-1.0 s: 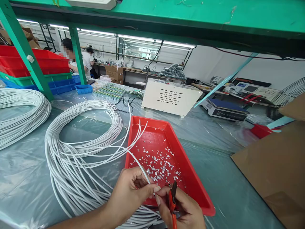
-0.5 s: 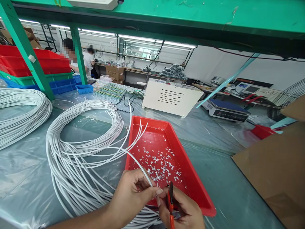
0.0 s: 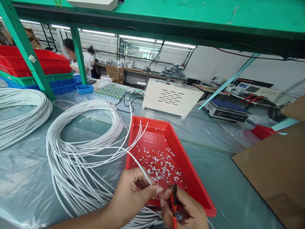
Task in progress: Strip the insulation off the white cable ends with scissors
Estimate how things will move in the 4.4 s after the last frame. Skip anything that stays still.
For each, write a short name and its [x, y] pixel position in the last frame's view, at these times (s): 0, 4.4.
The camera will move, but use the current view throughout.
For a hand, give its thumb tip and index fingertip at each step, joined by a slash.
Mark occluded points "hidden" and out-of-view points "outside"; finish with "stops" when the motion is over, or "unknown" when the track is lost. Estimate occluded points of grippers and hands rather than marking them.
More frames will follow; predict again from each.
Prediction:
white cable: [142, 170] [144, 158]
left hand: [162, 189]/[158, 192] [155, 167]/[151, 180]

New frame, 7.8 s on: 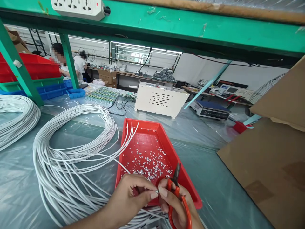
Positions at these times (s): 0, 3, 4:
left hand: [159, 191]/[164, 199] [103, 217]/[109, 189] [110, 147]/[108, 143]
right hand: [160, 186]/[158, 191] [164, 175]/[169, 183] [159, 181]/[165, 187]

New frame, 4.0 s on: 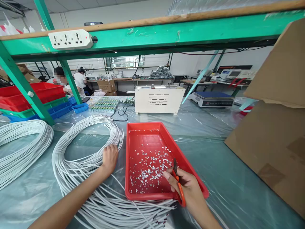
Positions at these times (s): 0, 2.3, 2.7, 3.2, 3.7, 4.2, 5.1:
orange-handled scissors: [177, 180] hidden [177, 181] [177, 180] [175, 184] [175, 185] [173, 186]
white cable: hidden [132, 154] [149, 167] [152, 169] [151, 174] [150, 174] [150, 177]
left hand: [117, 153]/[115, 150] [125, 168]/[133, 154] [157, 167]/[161, 166] [160, 166]/[162, 170] [160, 172]/[164, 176] [161, 173]/[165, 181] [158, 176]/[163, 183]

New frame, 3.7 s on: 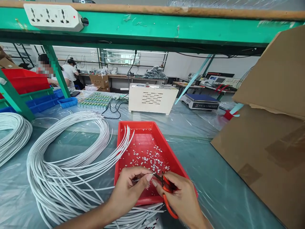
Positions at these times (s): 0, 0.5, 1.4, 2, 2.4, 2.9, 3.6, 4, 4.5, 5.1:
orange-handled scissors: [166, 188] [166, 189] [164, 190] [163, 193] [164, 191] [164, 192] [165, 192] [172, 195] [172, 194] [171, 192]
white cable: [142, 178] [142, 179] [141, 181] [138, 178] [140, 180] [139, 181] [141, 178] [140, 184] stops
left hand: [152, 176]/[156, 180] [153, 177]/[156, 185] [150, 180]/[154, 188] [146, 184]/[150, 181] [149, 178]/[155, 184] [154, 181]/[155, 192] [150, 178]/[154, 185] [152, 183]/[154, 187] stops
right hand: [155, 181]/[168, 193] [154, 182]/[168, 194] [154, 184]/[167, 197] [151, 184]/[169, 197] [154, 183]/[171, 196] [154, 184]/[168, 197] [152, 184]/[161, 194] [154, 190]/[154, 183] [153, 187]/[155, 183] [153, 189]/[156, 185]

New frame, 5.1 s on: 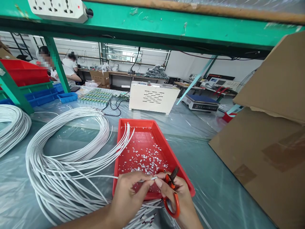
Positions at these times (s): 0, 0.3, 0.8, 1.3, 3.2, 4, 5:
orange-handled scissors: [171, 188] [172, 187] [172, 185] [172, 186] [174, 187] [172, 182] [168, 185]
white cable: hidden hidden hidden hidden hidden [141, 147] [142, 173]
left hand: [152, 181]/[156, 183] [153, 182]/[157, 183] [155, 182]/[161, 188] [156, 179]/[155, 194] outside/[169, 208] [147, 147]/[149, 144] [157, 173]/[158, 182]
right hand: [153, 185]/[155, 181] [157, 181]/[156, 181] [158, 181]/[159, 182] [156, 184]/[158, 184] [159, 179]/[157, 175] [163, 171]/[162, 175] [159, 177]/[174, 188]

